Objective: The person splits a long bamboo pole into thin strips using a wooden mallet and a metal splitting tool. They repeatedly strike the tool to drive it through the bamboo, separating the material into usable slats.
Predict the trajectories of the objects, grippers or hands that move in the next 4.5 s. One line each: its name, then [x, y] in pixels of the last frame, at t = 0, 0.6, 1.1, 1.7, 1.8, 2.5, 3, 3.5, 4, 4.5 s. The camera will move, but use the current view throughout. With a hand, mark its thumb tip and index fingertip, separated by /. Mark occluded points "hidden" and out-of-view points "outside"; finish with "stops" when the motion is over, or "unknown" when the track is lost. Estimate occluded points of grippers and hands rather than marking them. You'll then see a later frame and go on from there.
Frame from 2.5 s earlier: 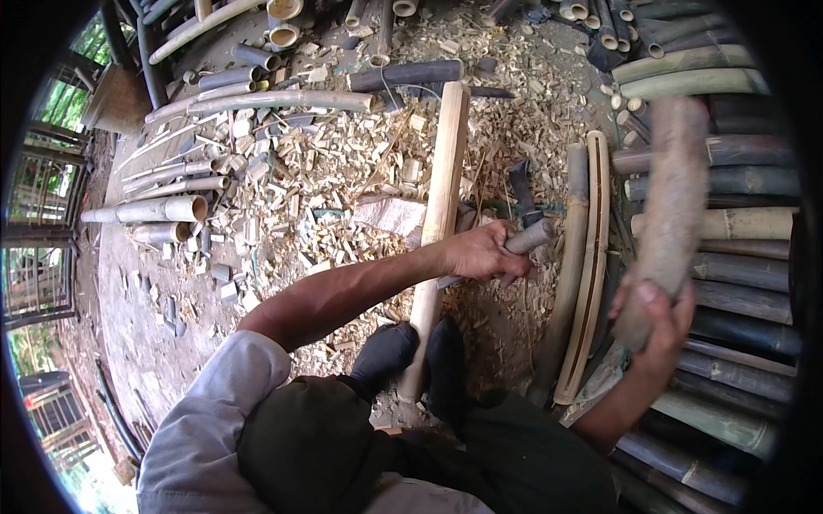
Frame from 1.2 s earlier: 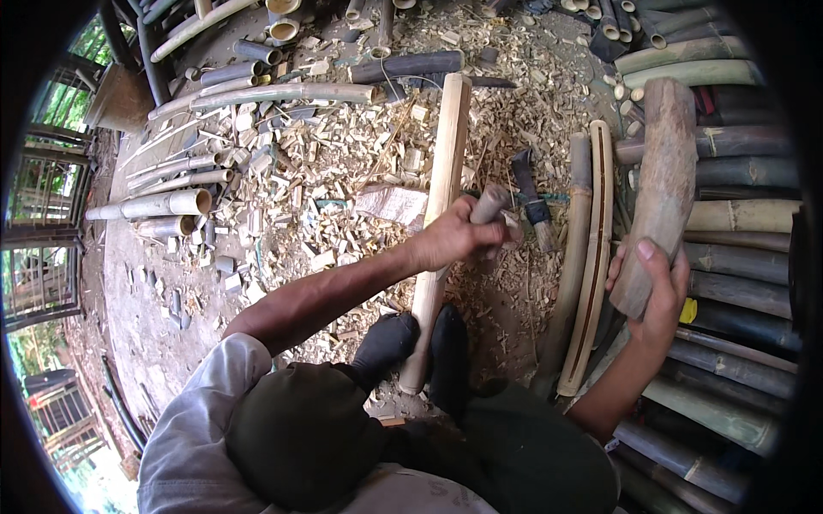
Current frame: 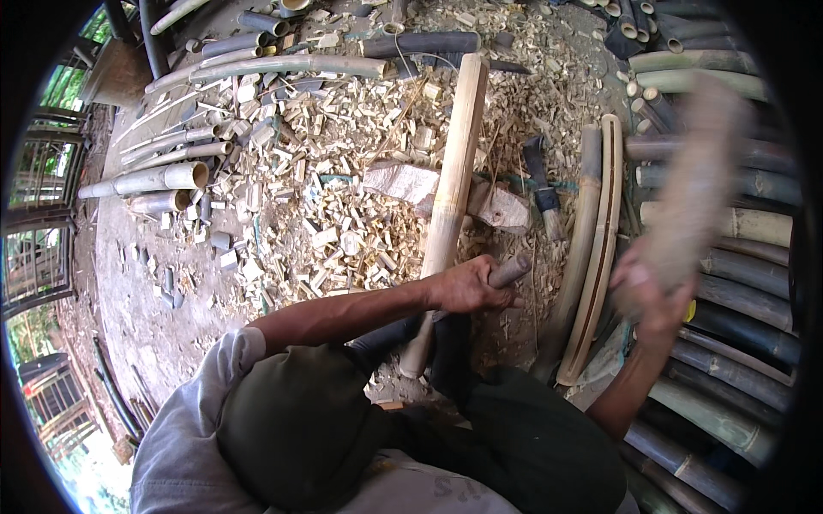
wooden log mallet: [692, 193] [533, 229] [550, 230] [628, 221] [623, 223] [608, 232] [433, 118] [418, 95] [483, 109] [496, 134]
metal chisel: [489, 281] [473, 283] [474, 280] [373, 158] [381, 163] [388, 177] [437, 188] [435, 184] [398, 196] [374, 230]
left hand: [519, 305]/[490, 306] [508, 303]/[484, 306] [503, 321]/[487, 321] [360, 100]/[378, 129] [368, 108]/[384, 138] [393, 130]/[400, 155] [471, 169]/[472, 177] [470, 174]/[463, 194] [422, 180]/[423, 200] [370, 185]/[380, 213]
right hand: [625, 284]/[644, 236] [574, 306]/[577, 236] [577, 315]/[582, 247] [611, 284]/[626, 244] [606, 286]/[620, 246] [594, 296]/[606, 253] [539, 174]/[539, 111] [500, 168]/[502, 101] [509, 188]/[509, 116] [519, 228]/[525, 149]

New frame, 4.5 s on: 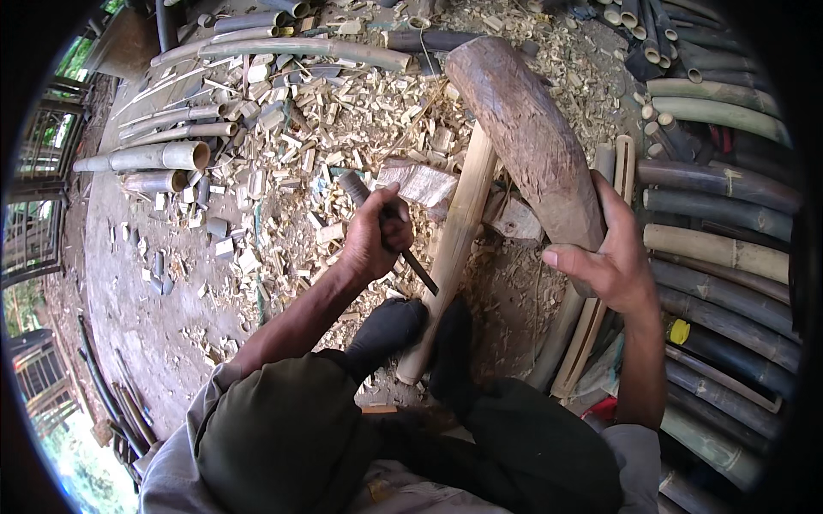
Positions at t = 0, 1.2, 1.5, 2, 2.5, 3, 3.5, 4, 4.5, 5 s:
wooden log mallet: [538, 152] [535, 110] [520, 157] [543, 173] [534, 182] [516, 189] [487, 195] [567, 169] [539, 216] [531, 313]
metal chisel: [388, 231] [464, 246] [400, 237] [390, 257] [381, 262] [393, 277] [448, 280] [451, 280] [408, 272] [404, 253]
left hand: [389, 184]/[397, 214] [494, 247]/[498, 250] [411, 204]/[407, 222] [417, 241]/[413, 257] [384, 223]/[391, 249] [415, 247]/[415, 271] [485, 286]/[469, 300] [483, 289]/[469, 299] [429, 245]/[421, 263] [435, 235]/[426, 254]
right hand: [553, 251]/[561, 170] [564, 235]/[572, 146] [548, 253]/[550, 174] [564, 263]/[568, 188] [557, 280]/[560, 198] [542, 291]/[547, 205] [550, 277]/[556, 213] [581, 270]/[588, 195] [561, 302]/[566, 227] [504, 352]/[528, 330]

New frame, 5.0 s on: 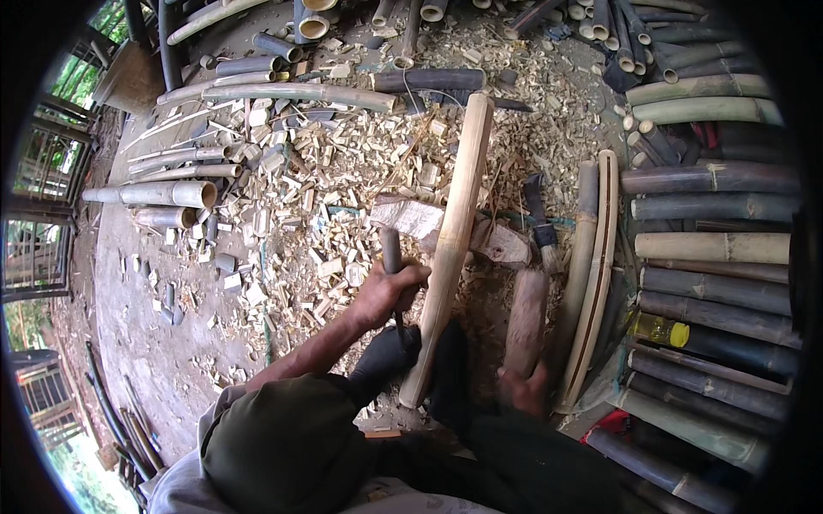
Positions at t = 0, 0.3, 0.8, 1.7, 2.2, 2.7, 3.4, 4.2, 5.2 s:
wooden log mallet: [525, 332] [500, 340] [500, 341] [579, 299] [545, 103] [565, 128] [535, 174] [587, 41] [554, 152]
metal chisel: [395, 283] [434, 269] [406, 245] [419, 183] [489, 190] [431, 187] [406, 188] [476, 121] [399, 168]
left hand: [422, 264]/[416, 282] [452, 287]/[428, 272] [426, 255]/[412, 258] [436, 142]/[444, 170] [521, 184]/[510, 191] [457, 166]/[454, 181] [410, 144]/[419, 165] [499, 106]/[489, 131] [382, 131]/[386, 146]
right hand: [501, 371]/[524, 349] [483, 375]/[516, 358] [482, 376]/[518, 354] [572, 345]/[598, 294] [574, 178]/[585, 77] [561, 173]/[589, 114] [527, 186]/[557, 159] [576, 111]/[590, 40] [553, 173]/[567, 143]

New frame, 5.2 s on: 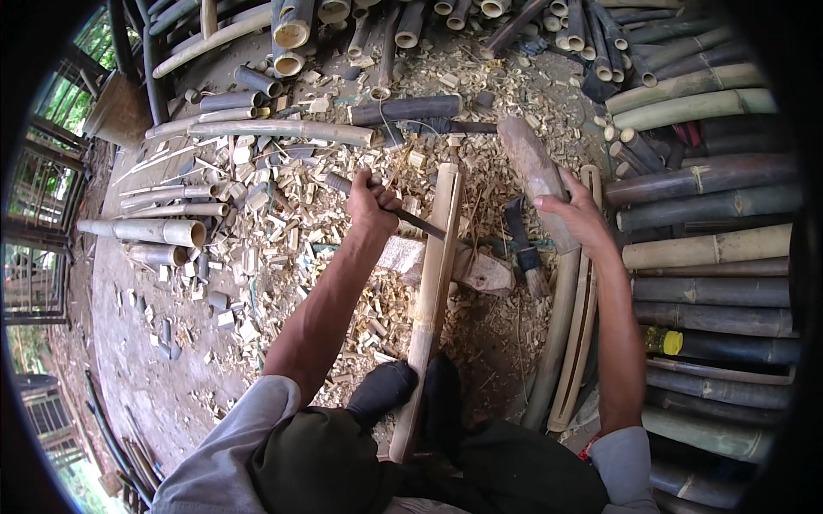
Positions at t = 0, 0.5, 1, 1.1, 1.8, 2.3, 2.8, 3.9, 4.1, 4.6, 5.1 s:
wooden log mallet: [538, 180] [530, 197] [530, 197] [530, 197] [530, 197] [530, 197] [530, 197] [530, 197] [530, 197] [521, 195] [592, 228]
metal chisel: [385, 206] [383, 207] [336, 238] [320, 222] [320, 222] [320, 222] [320, 222] [320, 222] [320, 222] [313, 210] [324, 191]
pale peeled bamboo pole: [430, 308] [430, 308] [430, 308] [430, 308] [430, 310] [432, 311] [431, 309] [430, 314] [433, 299] [435, 282] [435, 282]
left hand: [368, 167]/[372, 182] [369, 171]/[367, 186] [380, 213]/[361, 196] [423, 218]/[410, 205] [472, 230]/[458, 239] [459, 263]/[445, 265] [456, 284]/[451, 279] [467, 281]/[455, 278] [465, 245]/[461, 241] [344, 186]/[326, 183] [335, 174]/[328, 170]
right hand: [537, 202]/[551, 168] [455, 179]/[470, 185] [461, 184]/[465, 186] [465, 185]/[466, 184] [482, 184]/[483, 206] [483, 199]/[461, 224] [483, 220]/[470, 253] [497, 212]/[468, 227] [511, 177]/[492, 179] [523, 216]/[544, 196] [596, 244]/[581, 243]

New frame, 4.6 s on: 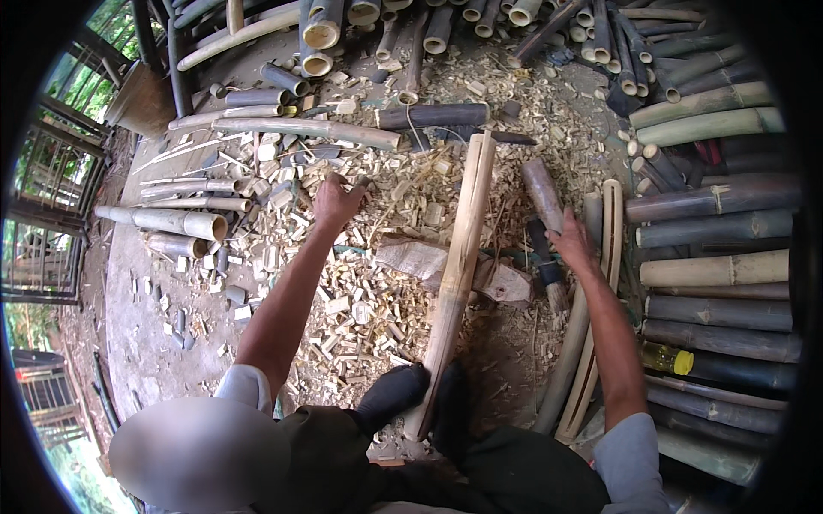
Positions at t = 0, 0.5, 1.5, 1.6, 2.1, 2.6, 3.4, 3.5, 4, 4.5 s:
wooden log mallet: [548, 208] [615, 246] [582, 258] [600, 250] [467, 120] [601, 100] [679, 228] [689, 239] [677, 276] [601, 203]
metal chisel: [342, 209] [355, 192] [386, 222] [403, 220] [476, 220] [487, 230] [419, 210] [489, 193] [545, 232] [538, 241]
left hand: [374, 188]/[356, 184] [366, 176]/[359, 171] [397, 181]/[405, 183] [415, 181]/[420, 188] [510, 219]/[507, 223] [521, 227]/[517, 235] [439, 181]/[434, 195] [504, 169]/[496, 178] [569, 235]/[558, 236] [550, 264]/[550, 254]
right hand: [548, 230]/[570, 211] [618, 263]/[604, 261] [582, 320]/[582, 282] [587, 311]/[595, 261] [532, 212]/[534, 114] [600, 230]/[643, 133] [650, 310]/[688, 241] [660, 318]/[696, 254] [655, 325]/[678, 285] [626, 266]/[654, 222]

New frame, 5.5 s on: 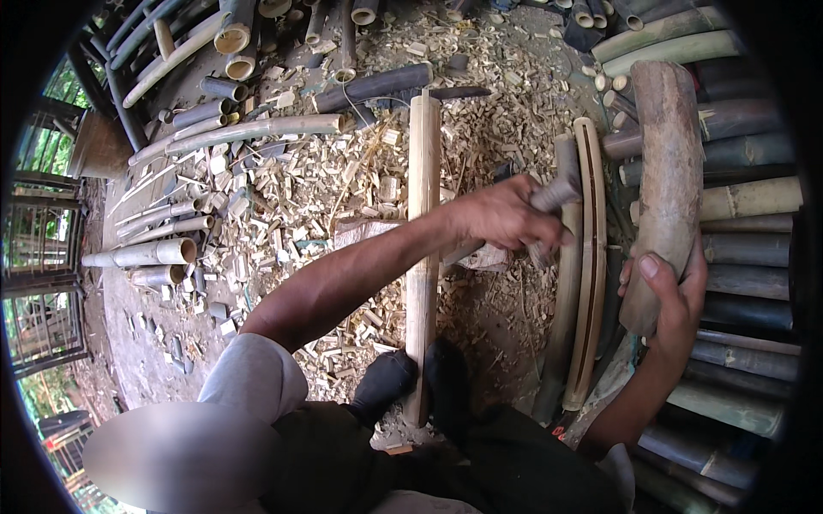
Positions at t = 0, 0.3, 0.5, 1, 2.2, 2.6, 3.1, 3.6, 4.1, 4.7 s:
wooden log mallet: [666, 195] [659, 197] [651, 195] [657, 196] [696, 204] [664, 230] [648, 233] [662, 197] [404, 119] [524, 142]
metal chisel: [509, 221] [486, 207] [485, 207] [484, 203] [487, 188] [529, 245] [352, 208] [372, 196] [421, 193] [390, 209]
left hand: [562, 243]/[548, 246] [535, 213]/[519, 220] [537, 213]/[519, 221] [532, 208]/[522, 212] [510, 183]/[490, 184] [552, 252]/[546, 252] [324, 154]/[335, 171] [378, 147]/[385, 173] [443, 166]/[446, 176] [391, 164]/[389, 178]
right hand: [651, 255]/[663, 210] [644, 256]/[657, 208] [637, 253]/[651, 206] [643, 256]/[658, 210] [679, 271]/[691, 215] [654, 292]/[669, 251] [634, 293]/[660, 243] [651, 285]/[686, 207] [486, 216]/[485, 96] [541, 194]/[562, 148]

